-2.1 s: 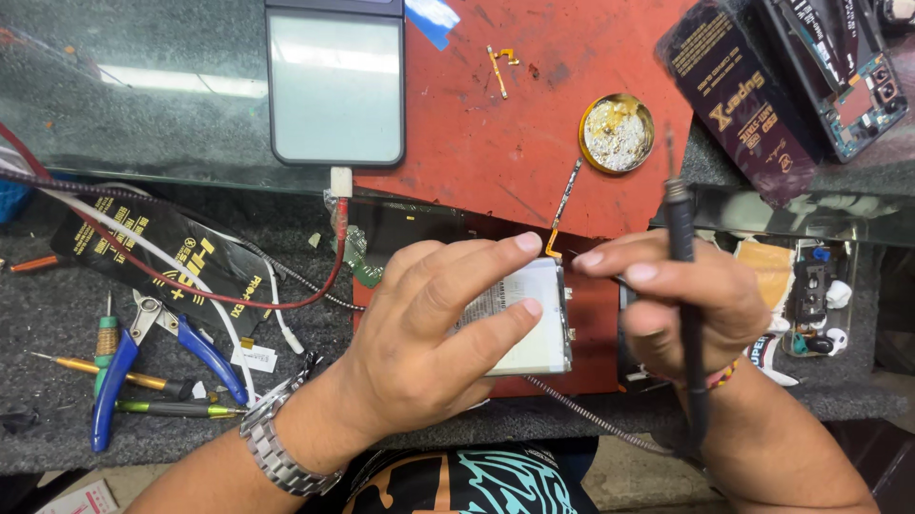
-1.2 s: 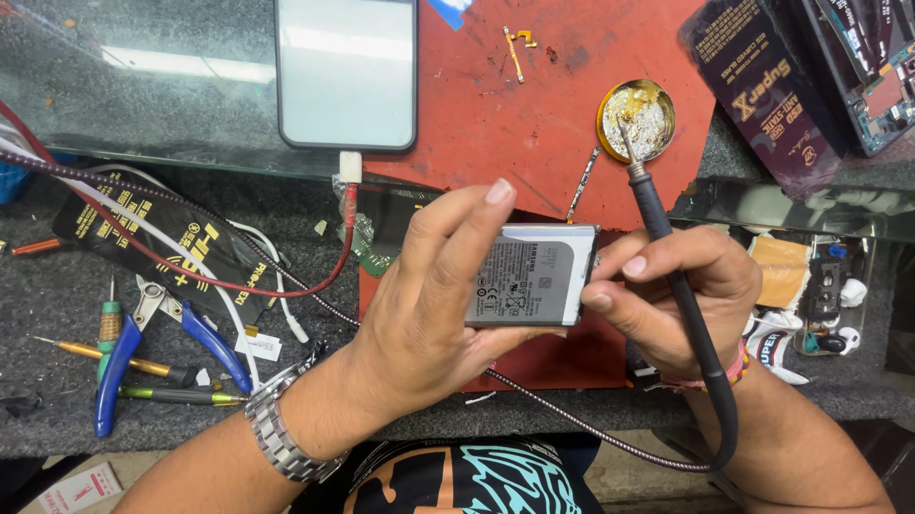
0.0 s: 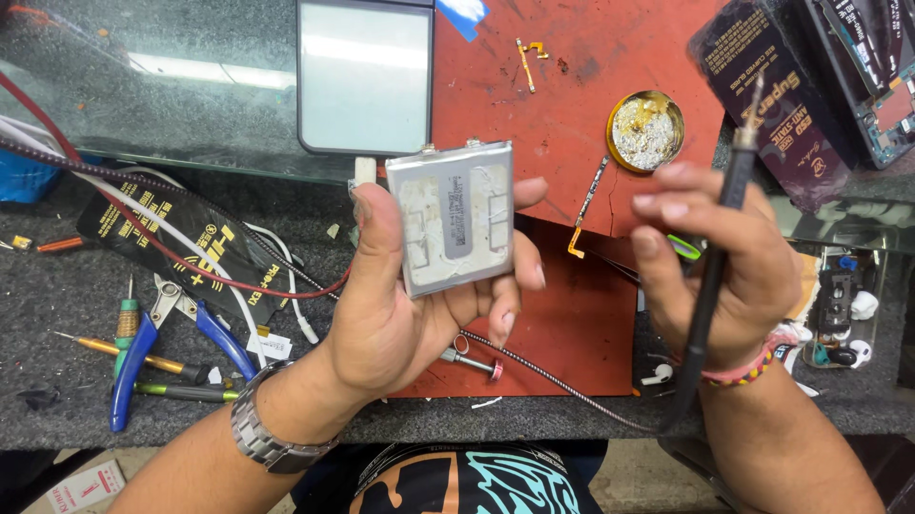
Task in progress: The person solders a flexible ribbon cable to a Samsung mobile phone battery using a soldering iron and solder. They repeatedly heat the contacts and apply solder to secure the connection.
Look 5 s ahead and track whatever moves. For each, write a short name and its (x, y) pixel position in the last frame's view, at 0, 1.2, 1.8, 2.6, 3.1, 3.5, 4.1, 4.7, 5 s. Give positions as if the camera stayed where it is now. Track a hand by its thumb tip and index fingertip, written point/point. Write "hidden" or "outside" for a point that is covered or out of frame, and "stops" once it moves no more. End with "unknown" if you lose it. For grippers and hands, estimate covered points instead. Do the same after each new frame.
silver Samsung phone battery: (452, 217) (509, 278) (514, 196) (520, 204) stops
black soldering iron: (722, 236) (681, 227) (706, 224) (764, 233) (732, 258) (721, 279) (701, 274) (692, 276) (690, 276)
left hand: (346, 190)/(528, 193) (527, 404)/(504, 195) (572, 270)/(502, 131) (582, 274)/(509, 147) (582, 271)/(507, 144) (584, 270)/(511, 141) stops
right hand: (639, 226)/(674, 210) (603, 216)/(638, 183) (650, 215)/(657, 185) (796, 252)/(713, 191) (681, 229)/(708, 216) (665, 248)/(690, 240) (637, 244)/(664, 238) (628, 261)/(648, 249) (627, 266)/(646, 251)

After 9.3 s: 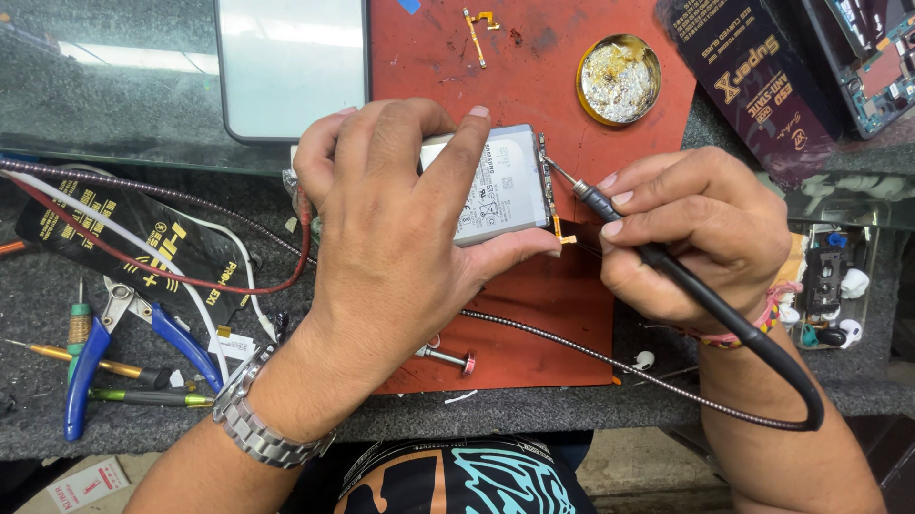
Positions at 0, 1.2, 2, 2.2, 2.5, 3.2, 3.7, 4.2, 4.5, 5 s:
black soldering iron: (661, 258) (669, 258) (676, 258) (676, 254) (679, 253) (689, 250) (682, 253) (695, 255) (709, 271) (705, 283)
right hand: (600, 240)/(621, 225) (604, 238)/(626, 224) (606, 245)/(626, 227) (609, 242)/(628, 227) (606, 246)/(628, 226) (615, 233)/(637, 219) (612, 242)/(633, 225) (627, 239)/(650, 224) (640, 259)/(652, 247) (633, 278)/(644, 260)

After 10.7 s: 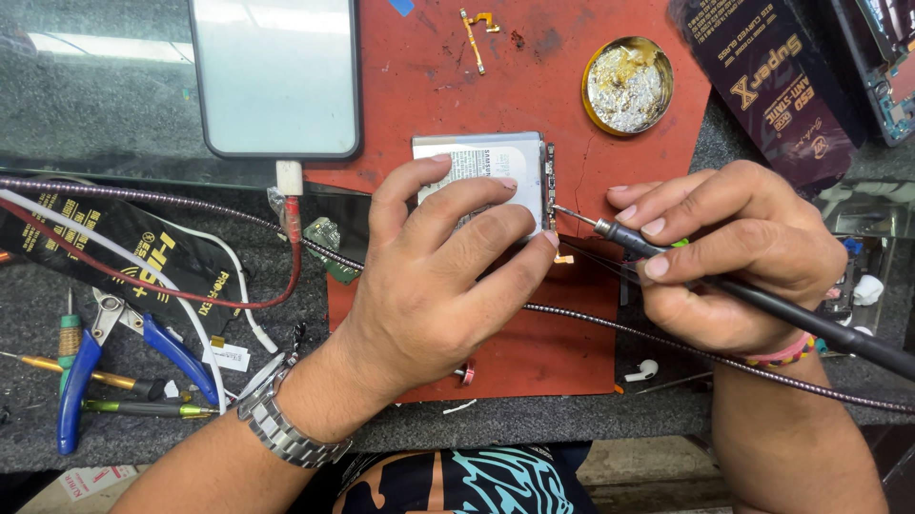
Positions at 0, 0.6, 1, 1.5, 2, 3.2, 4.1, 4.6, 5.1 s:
silver Samsung phone battery: (479, 187) (478, 187) (477, 183) (480, 190) (481, 196) (499, 209) (513, 212) stops
black soldering iron: (726, 283) (727, 283) (726, 283) (725, 286) (727, 282) (720, 285) (703, 298) (681, 298) (682, 302)
left hand: (519, 265)/(544, 244) (519, 259)/(543, 241) (522, 254)/(537, 228) (525, 255)/(478, 151) (529, 270)/(503, 192) (516, 289)/(447, 98) (546, 275)/(456, 97) (550, 278)/(470, 91) (549, 281)/(474, 94)
right hand: (638, 268)/(659, 264) (639, 266)/(659, 265) (638, 267)/(658, 265) (634, 265)/(653, 264) (637, 263)/(657, 262) (636, 262)/(655, 263) (630, 280)/(644, 272) (616, 280)/(637, 278) (615, 296)/(641, 286)

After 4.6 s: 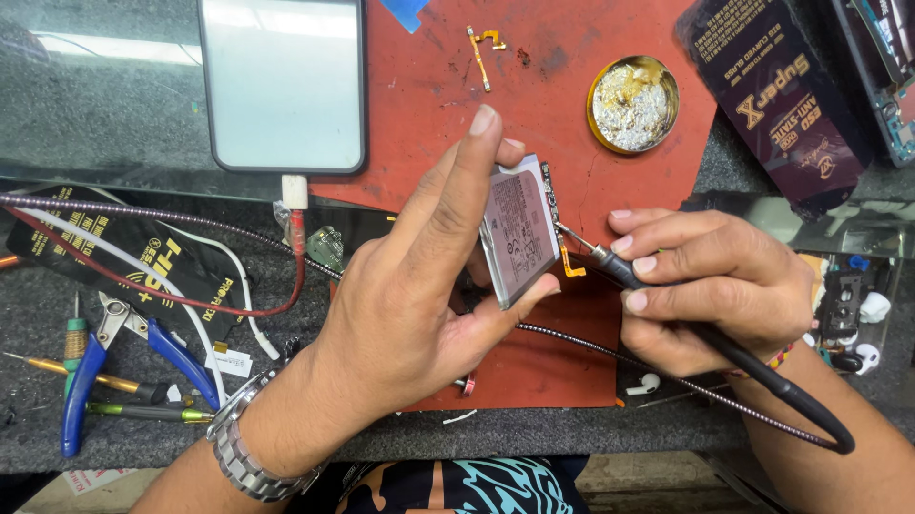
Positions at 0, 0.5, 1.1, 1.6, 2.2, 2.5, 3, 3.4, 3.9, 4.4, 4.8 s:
black soldering iron: (683, 314) (684, 319) (683, 318) (694, 322) (697, 319) (699, 317) (692, 313) (687, 312) (695, 316) stops
left hand: (552, 293)/(475, 110) (551, 295)/(479, 112) (547, 295)/(477, 119) (553, 287)/(474, 118) (552, 287)/(482, 112) (546, 287)/(477, 115) (549, 287)/(488, 108) (554, 285)/(496, 104) (560, 287)/(499, 117) (559, 292)/(507, 111) (559, 291)/(507, 108)

